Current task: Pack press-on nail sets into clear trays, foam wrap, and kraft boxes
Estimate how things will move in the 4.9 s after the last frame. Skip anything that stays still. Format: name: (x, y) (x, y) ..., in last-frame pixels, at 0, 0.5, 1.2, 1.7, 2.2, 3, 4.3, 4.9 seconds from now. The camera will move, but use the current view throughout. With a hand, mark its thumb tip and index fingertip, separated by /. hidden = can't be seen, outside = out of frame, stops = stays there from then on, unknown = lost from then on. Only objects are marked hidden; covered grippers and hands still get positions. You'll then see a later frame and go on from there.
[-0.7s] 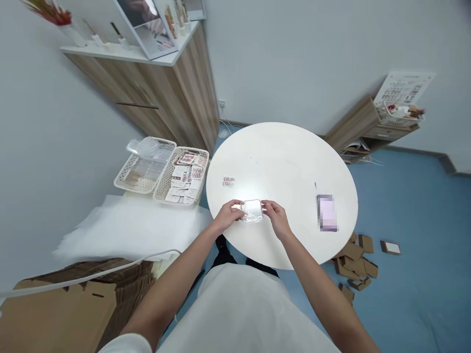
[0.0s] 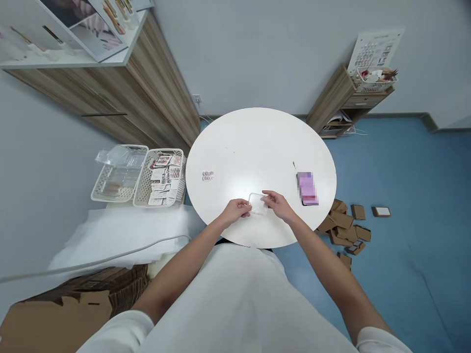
left hand: (253, 207)/(252, 206) (250, 202)/(249, 197) (259, 205)/(259, 202) (262, 209)/(260, 201) (260, 222)/(261, 197) (259, 221)/(259, 196) (254, 212)/(252, 209) (253, 212)/(252, 210)
right hand: (265, 199)/(262, 192) (264, 203)/(268, 203) (273, 203)/(277, 204) (269, 214)/(266, 203) (267, 219)/(263, 207) (268, 218)/(263, 203) (275, 184)/(270, 181) (266, 217)/(267, 205)

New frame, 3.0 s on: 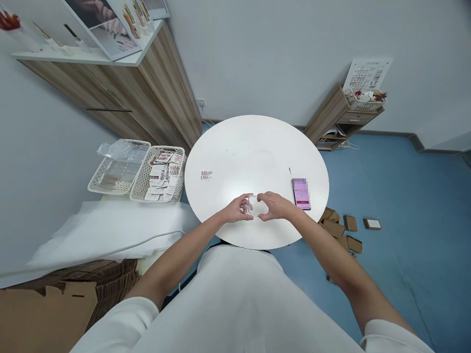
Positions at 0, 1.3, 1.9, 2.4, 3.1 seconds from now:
clear plastic hinged case: (255, 205) (256, 202) (255, 201) (254, 196) (253, 195)
left hand: (253, 219)/(254, 196) (248, 211)/(247, 209) (247, 212)/(246, 211) (247, 205)/(247, 202) (245, 211)/(250, 210)
right hand: (261, 217)/(257, 203) (270, 186)/(265, 184) (260, 218)/(261, 206) (256, 211)/(259, 203) (260, 211)/(256, 205)

